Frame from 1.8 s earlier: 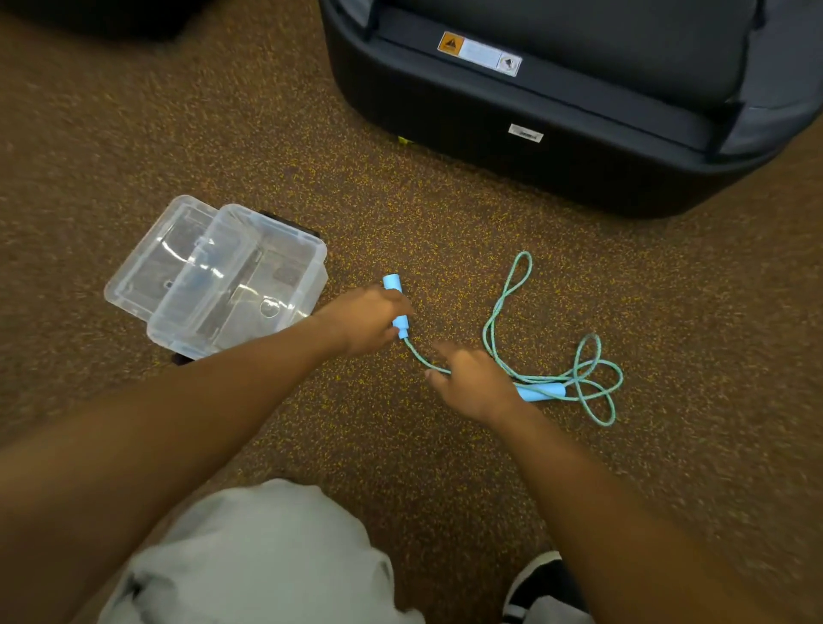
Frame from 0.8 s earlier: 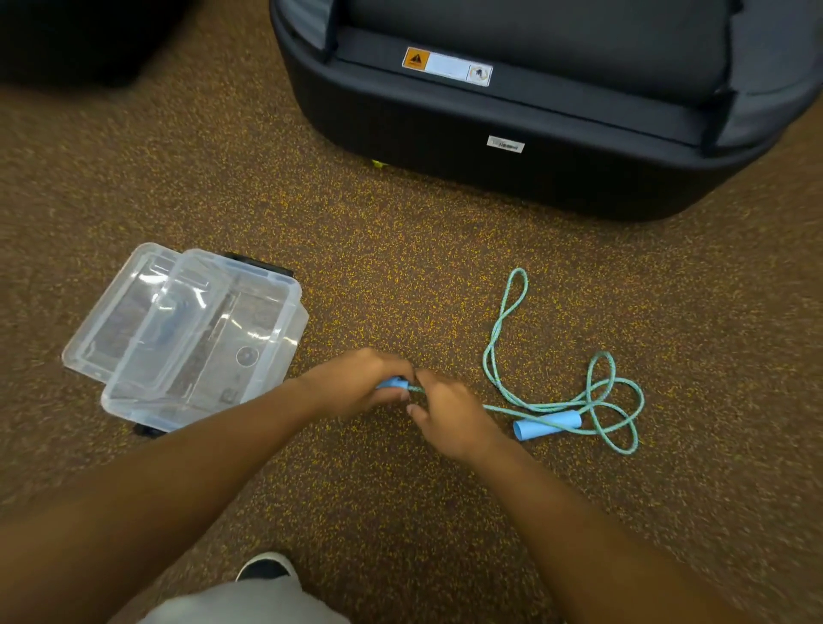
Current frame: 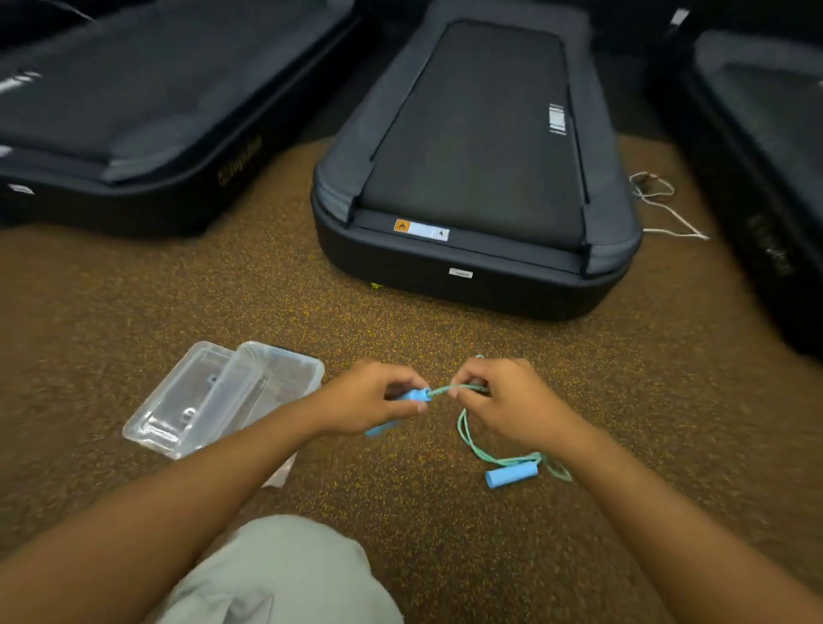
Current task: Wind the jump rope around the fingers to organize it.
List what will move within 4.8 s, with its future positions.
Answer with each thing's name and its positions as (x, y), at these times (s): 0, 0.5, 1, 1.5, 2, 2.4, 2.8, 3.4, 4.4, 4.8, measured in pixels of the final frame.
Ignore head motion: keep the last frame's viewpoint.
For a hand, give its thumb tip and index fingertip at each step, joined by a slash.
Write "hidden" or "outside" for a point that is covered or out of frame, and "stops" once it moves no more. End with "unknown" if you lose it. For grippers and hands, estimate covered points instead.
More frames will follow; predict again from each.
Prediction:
green jump rope with blue handles: (471, 437) (508, 457) (538, 488) (529, 521) (523, 541) (549, 519) (526, 492) (501, 481) (487, 472) (499, 476)
left hand: (424, 408)/(430, 397) (487, 395)/(499, 382) (595, 382)/(641, 408) (628, 419)/(660, 425) (629, 460)/(689, 479) (655, 459)/(754, 463) (624, 405)/(711, 389) (568, 341)/(631, 344) (530, 342)/(579, 348) (569, 359)/(624, 404)
right hand: (451, 390)/(453, 396) (524, 361)/(509, 364) (608, 358)/(595, 349) (604, 397)/(578, 381) (601, 407)/(590, 397) (582, 447)/(576, 476) (507, 505)/(475, 525) (546, 487)/(525, 516) (599, 424)/(594, 458) (574, 372)/(558, 358)

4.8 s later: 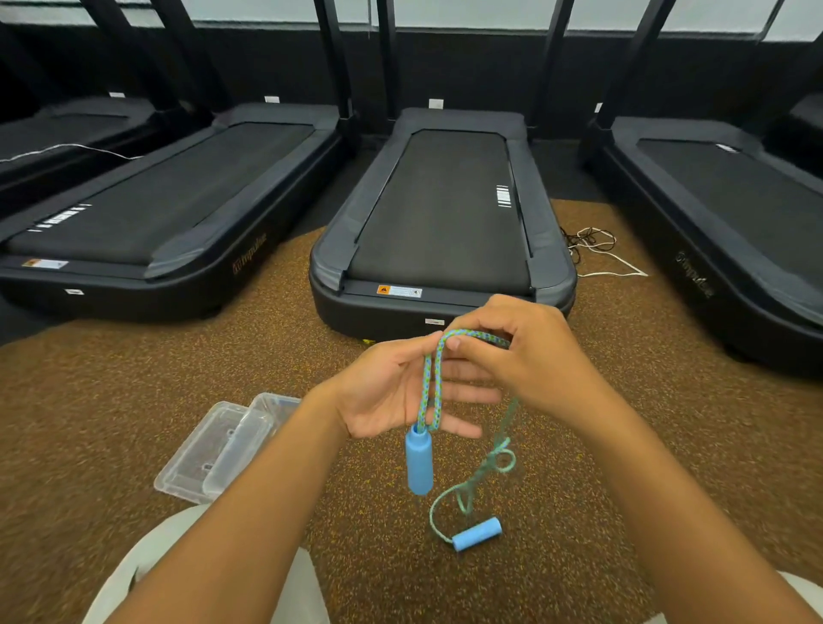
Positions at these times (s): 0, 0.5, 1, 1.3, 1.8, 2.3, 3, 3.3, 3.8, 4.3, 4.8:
green jump rope with blue handles: (432, 419) (436, 418) (431, 415) (429, 410) (415, 406) (413, 395) (427, 410) (432, 415) (431, 424) (414, 381) (358, 327)
left hand: (452, 337)/(494, 364) (462, 344)/(502, 374) (460, 351)/(500, 367) (449, 337)/(486, 332) (429, 324)/(461, 317) (421, 321)/(450, 315) (455, 350)/(482, 346) (464, 362)/(490, 379) (465, 369)/(499, 396) (432, 316)/(454, 336) (349, 253)/(373, 262)
right hand: (452, 341)/(443, 335) (460, 338)/(450, 333) (476, 356)/(463, 344) (467, 391)/(452, 391) (425, 446)/(417, 462) (426, 432)/(440, 453) (461, 373)/(458, 371) (461, 372)/(451, 362) (466, 364)/(461, 355) (483, 399)/(477, 401) (500, 482)/(513, 479)

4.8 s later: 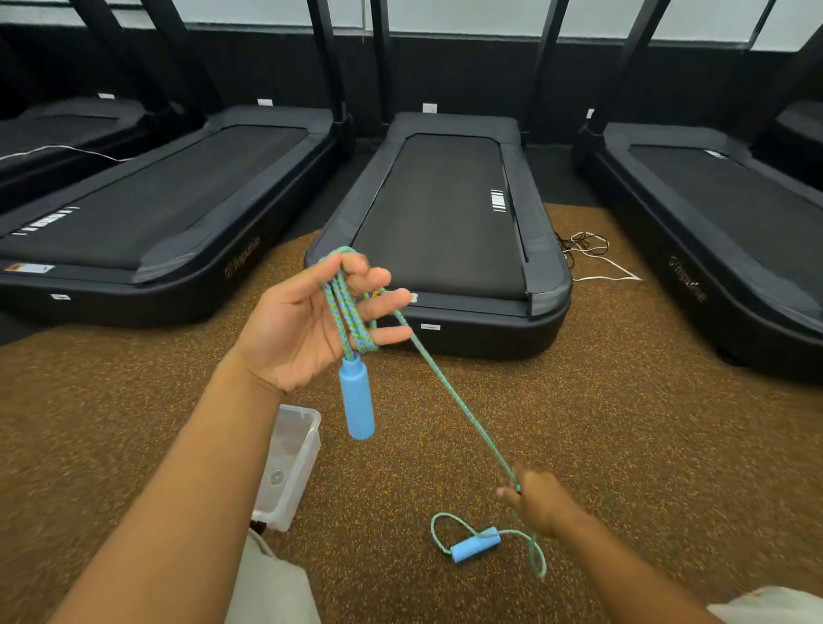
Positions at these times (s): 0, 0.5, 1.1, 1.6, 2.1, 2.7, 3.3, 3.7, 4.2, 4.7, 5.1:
green jump rope with blue handles: (355, 335) (390, 375) (411, 400) (432, 400) (409, 391) (441, 428) (436, 435) (438, 416) (412, 383) (411, 383) (422, 407)
left hand: (347, 261)/(372, 271) (402, 303)/(428, 324) (436, 339)/(474, 361) (444, 343)/(479, 336) (420, 333)/(449, 321) (468, 368)/(502, 390) (468, 393)/(507, 411) (462, 367)/(506, 375) (421, 324)/(456, 317) (415, 329)/(443, 321) (438, 358)/(465, 355)
right hand: (499, 491)/(512, 487) (444, 430)/(440, 406) (452, 375)/(428, 342) (426, 425)/(417, 444) (432, 441)/(457, 459) (453, 385)/(450, 381) (477, 369)/(464, 361) (456, 403)/(442, 407) (420, 438)/(422, 455) (428, 421)/(432, 438) (446, 397)/(442, 401)

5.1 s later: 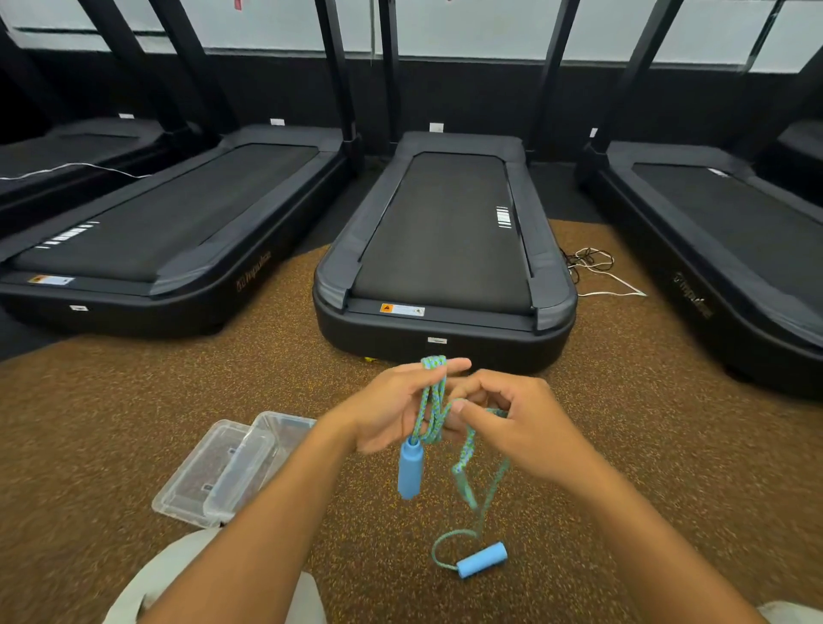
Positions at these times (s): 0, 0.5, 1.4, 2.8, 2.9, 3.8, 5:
green jump rope with blue handles: (432, 417) (440, 430) (431, 414) (411, 404) (411, 403) (420, 407) (419, 420)
left hand: (447, 370)/(474, 367) (465, 391)/(484, 425) (440, 355)/(447, 382) (412, 336)/(418, 362) (416, 339)/(423, 364) (435, 372)/(462, 346) (429, 359)/(467, 385)
right hand: (455, 408)/(451, 411) (464, 381)/(477, 394) (466, 408)/(457, 396) (457, 396)/(437, 367) (458, 375)/(445, 358) (415, 423)/(417, 456) (437, 379)/(428, 369)

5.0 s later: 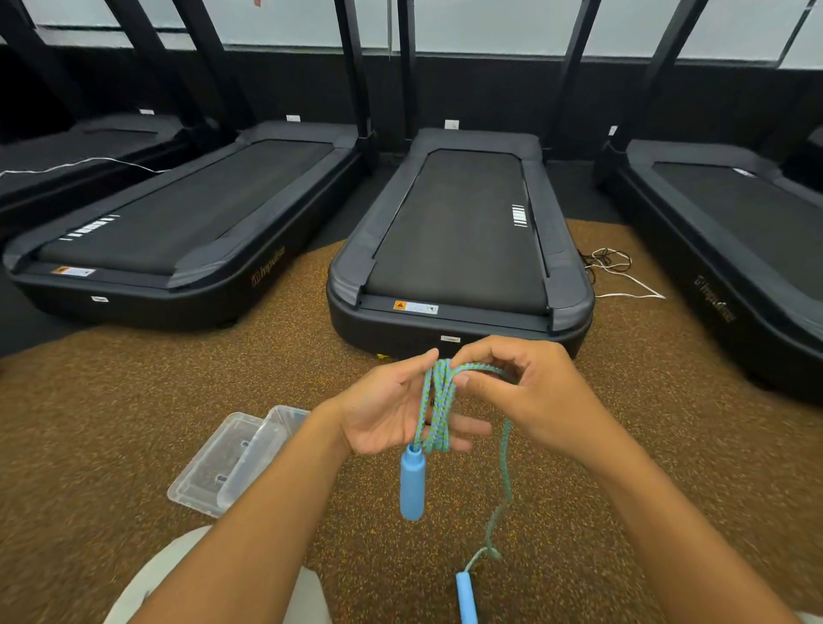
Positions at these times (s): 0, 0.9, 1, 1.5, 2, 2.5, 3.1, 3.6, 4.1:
green jump rope with blue handles: (437, 419) (450, 447) (448, 441) (433, 404) (424, 398) (424, 402) (440, 409) (465, 443) (472, 454)
left hand: (448, 358)/(485, 386) (480, 412)/(511, 423) (477, 409)/(511, 411) (454, 380)/(478, 351) (444, 370)/(464, 345) (443, 370)/(464, 349) (452, 389)/(489, 370) (491, 428)/(520, 402) (498, 437)/(537, 426)
right hand: (457, 378)/(449, 368) (481, 386)/(474, 383) (487, 398)/(477, 391) (436, 452)/(433, 467) (435, 462)/(434, 470) (454, 449)/(462, 459) (482, 373)/(483, 378) (489, 373)/(484, 376) (499, 382)/(491, 375)

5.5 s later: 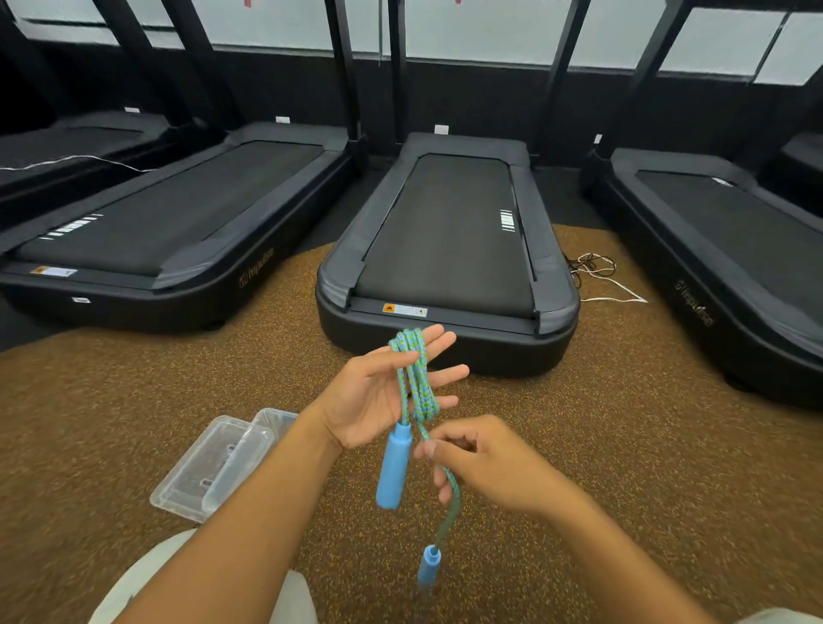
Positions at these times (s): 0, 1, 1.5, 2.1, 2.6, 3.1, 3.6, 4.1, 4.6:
green jump rope with blue handles: (417, 391) (456, 434) (466, 452) (458, 442) (430, 396) (412, 381) (417, 388) (438, 425) (437, 434)
left hand: (431, 361)/(450, 336) (464, 364)/(512, 411) (495, 407)/(527, 432) (482, 394)/(525, 420) (432, 340)/(475, 342) (397, 324)/(431, 319) (404, 333)/(431, 331) (454, 377)/(470, 380) (456, 428)/(484, 424)
right hand: (425, 447)/(421, 463) (486, 387)/(484, 382) (490, 387)/(482, 385) (494, 388)/(477, 387) (448, 428)/(432, 422) (428, 446)/(416, 449) (444, 466)/(433, 425) (473, 461)/(457, 421) (476, 416)/(464, 388)

